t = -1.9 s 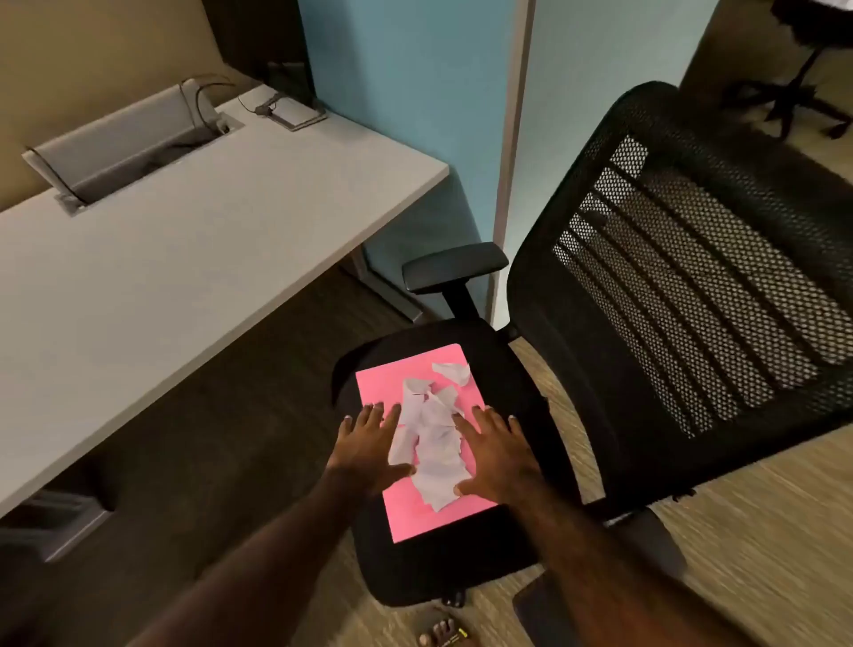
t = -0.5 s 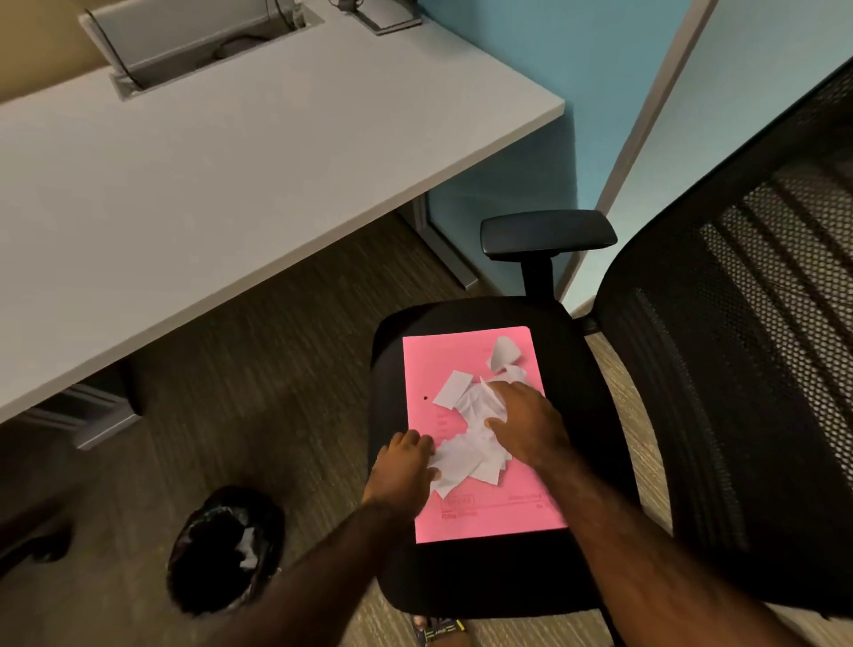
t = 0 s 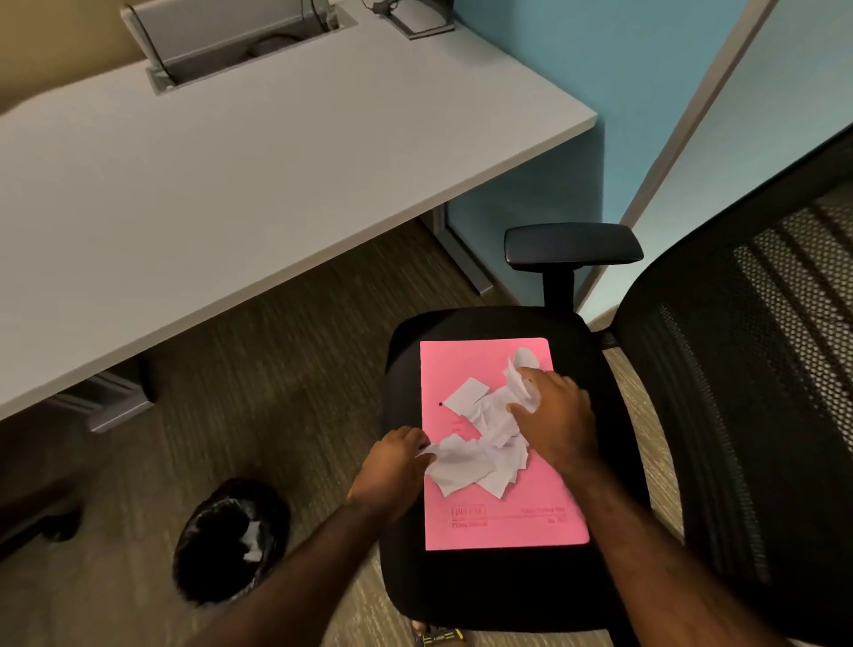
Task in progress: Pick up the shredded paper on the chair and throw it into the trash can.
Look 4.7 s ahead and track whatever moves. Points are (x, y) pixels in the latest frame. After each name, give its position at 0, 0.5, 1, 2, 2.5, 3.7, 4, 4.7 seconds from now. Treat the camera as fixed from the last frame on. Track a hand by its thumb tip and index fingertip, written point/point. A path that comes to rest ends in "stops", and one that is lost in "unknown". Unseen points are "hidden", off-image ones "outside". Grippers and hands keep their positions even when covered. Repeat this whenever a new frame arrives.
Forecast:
white paper scraps: (513, 396) (539, 390) (400, 450) (286, 474) (231, 543) (242, 546) stops
left hand: (432, 449)/(427, 445) (413, 456)/(411, 454) (378, 459)/(375, 456) (233, 485)/(236, 492) (167, 562)/(173, 561) (247, 464)/(247, 462) (353, 422)/(351, 413) (488, 484)/(463, 431)
right hand: (511, 407)/(522, 373) (534, 406)/(537, 381) (523, 406)/(534, 396) (245, 500)/(246, 468) (157, 567)/(181, 541) (258, 495)/(271, 458) (377, 450)/(389, 409) (473, 409)/(499, 348)

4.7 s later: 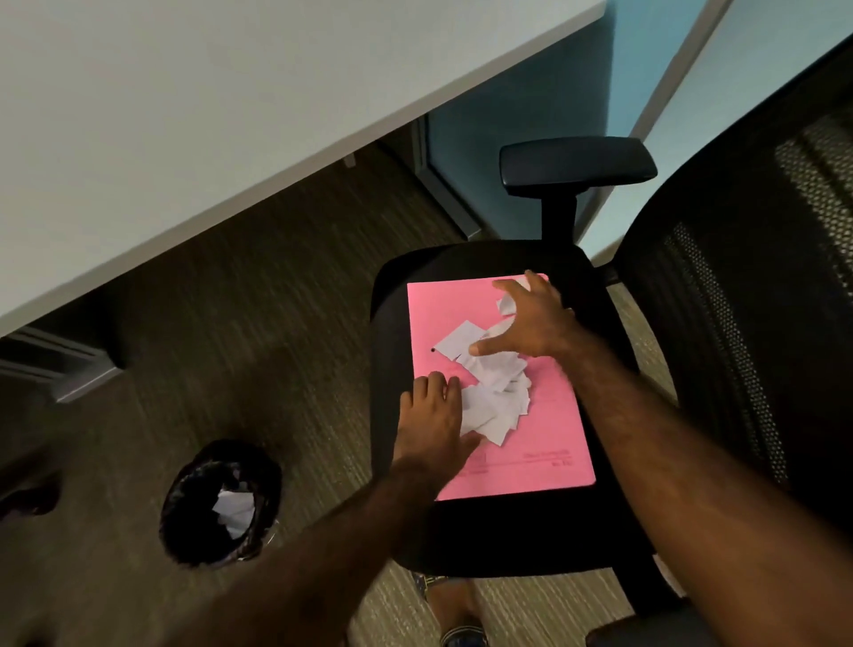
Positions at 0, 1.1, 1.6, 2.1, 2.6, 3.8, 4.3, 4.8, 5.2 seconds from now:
white paper scraps: (501, 334) (513, 318) (342, 389) (206, 515) (197, 517) (222, 506) stops
left hand: (488, 429)/(458, 376) (426, 370)/(418, 374) (296, 387)/(323, 384) (138, 523)/(165, 513) (105, 540)/(132, 534) (397, 396)/(381, 359) (503, 449)/(467, 345) (492, 429)/(477, 360) (481, 414)/(468, 362)
right hand: (470, 351)/(496, 284) (506, 305)/(525, 286) (315, 374)/(321, 359) (143, 521)/(143, 497) (142, 552)/(145, 522) (420, 416)/(435, 345) (491, 421)/(503, 330) (488, 412)/(498, 345) (500, 402)/(497, 358)

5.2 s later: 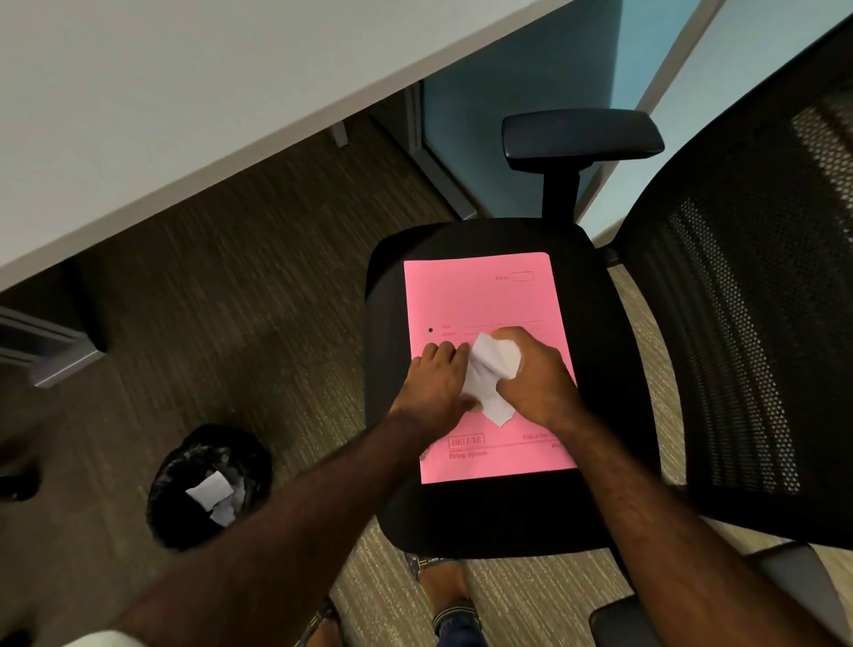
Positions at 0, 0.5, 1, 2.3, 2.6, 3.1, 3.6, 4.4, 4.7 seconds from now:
white paper scraps: (490, 375) (510, 359) (495, 374) (507, 383) (533, 365) (542, 350) (572, 344) (428, 356) (281, 410)
left hand: (480, 395)/(467, 342) (462, 363)/(456, 352) (482, 375)/(472, 347) (487, 365)/(474, 343) (498, 366)/(473, 341) (494, 343)/(478, 328) (535, 350)/(511, 329) (404, 339)/(400, 350) (268, 408)/(274, 418)
right hand: (500, 383)/(497, 338) (520, 368)/(538, 320) (479, 402)/(504, 364) (515, 400)/(522, 385) (546, 385)/(551, 371) (554, 365)/(552, 354) (583, 353)/(584, 344) (443, 362)/(443, 342) (297, 414)/(293, 400)

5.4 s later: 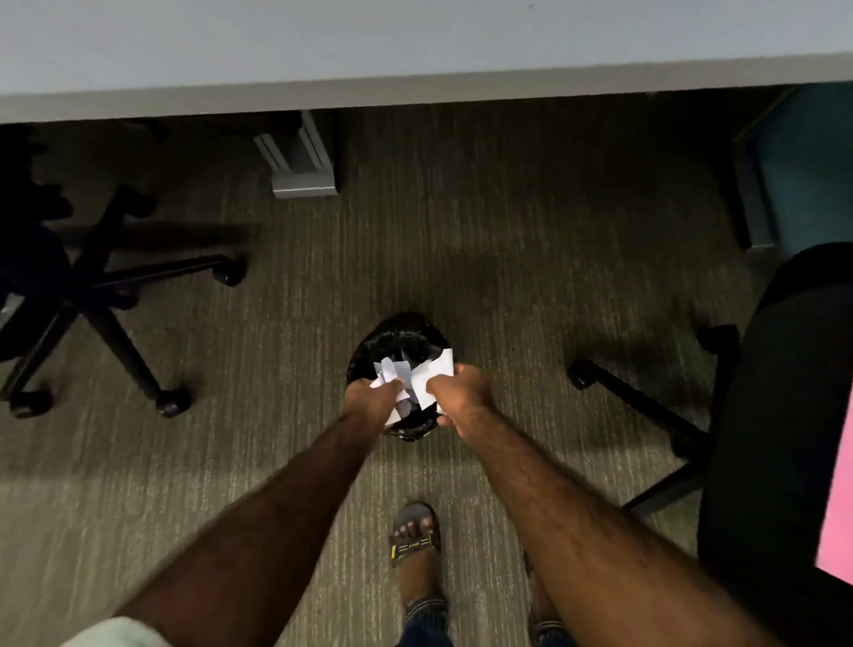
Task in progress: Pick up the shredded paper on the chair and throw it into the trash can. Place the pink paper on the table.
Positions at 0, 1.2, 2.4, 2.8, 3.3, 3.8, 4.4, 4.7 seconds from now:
pink paper folder: (842, 507) (842, 507) outside outside (832, 418) (777, 307) outside hidden
left hand: (400, 387)/(396, 390) (439, 328)/(438, 356) outside/(824, 424) (852, 429)/outside (760, 370)/(778, 379) (601, 249)/(626, 262) (590, 203)/(653, 248) unknown
right hand: (427, 386)/(432, 377) (466, 368)/(483, 349) outside outside outside outside outside unknown

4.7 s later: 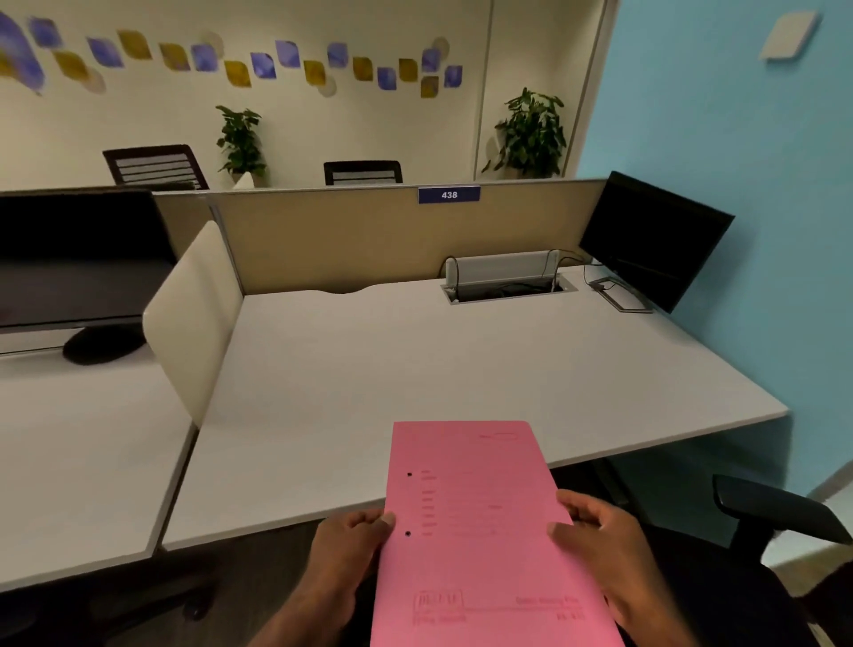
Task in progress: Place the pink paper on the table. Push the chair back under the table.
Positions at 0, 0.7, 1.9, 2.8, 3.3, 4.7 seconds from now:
pink paper folder: (477, 520) (402, 360) (371, 314) stops
left hand: (392, 522)/(407, 531) (333, 371)/(341, 361) (331, 328)/(335, 321) (347, 339)/(337, 331) (343, 381)/(333, 364) outside
right hand: (550, 536)/(557, 495) (451, 353)/(457, 335) (400, 310)/(405, 304) (398, 324)/(398, 323) (427, 359)/(425, 351) outside

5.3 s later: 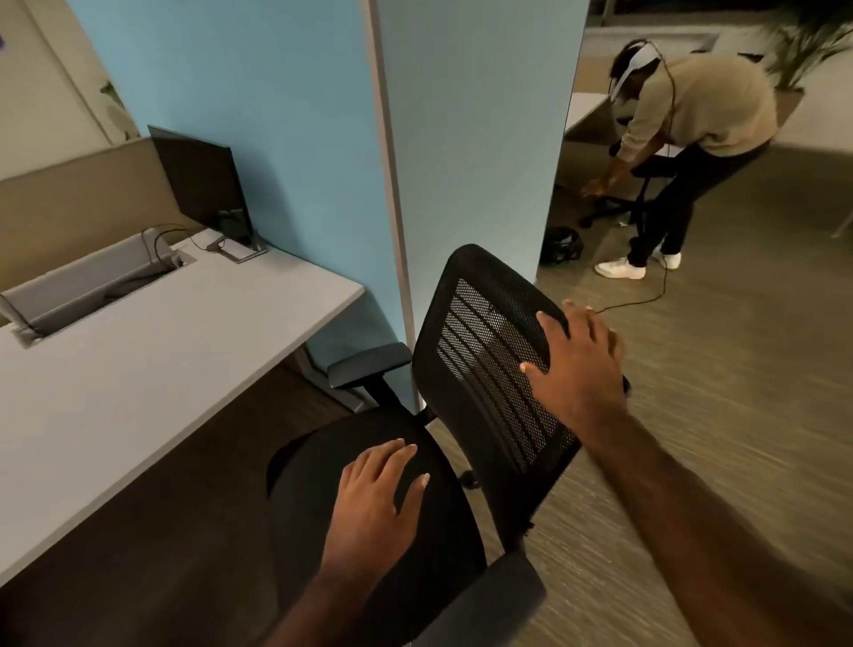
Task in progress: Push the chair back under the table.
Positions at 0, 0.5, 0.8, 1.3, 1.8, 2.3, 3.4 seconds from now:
black mesh office chair: (446, 460) (454, 457) (447, 458) (423, 450) (361, 469) (307, 471) (267, 484)
left hand: (424, 476)/(413, 438) (504, 580)/(467, 520) (482, 614)/(479, 556) (430, 591)/(426, 572) (304, 619)/(317, 594) outside/(179, 601) outside
right hand: (522, 367)/(545, 313) (537, 380)/(546, 323) (529, 375)/(538, 319) (489, 376)/(497, 320) (370, 410)/(400, 351) (222, 449)/(274, 417) outside/(69, 550)

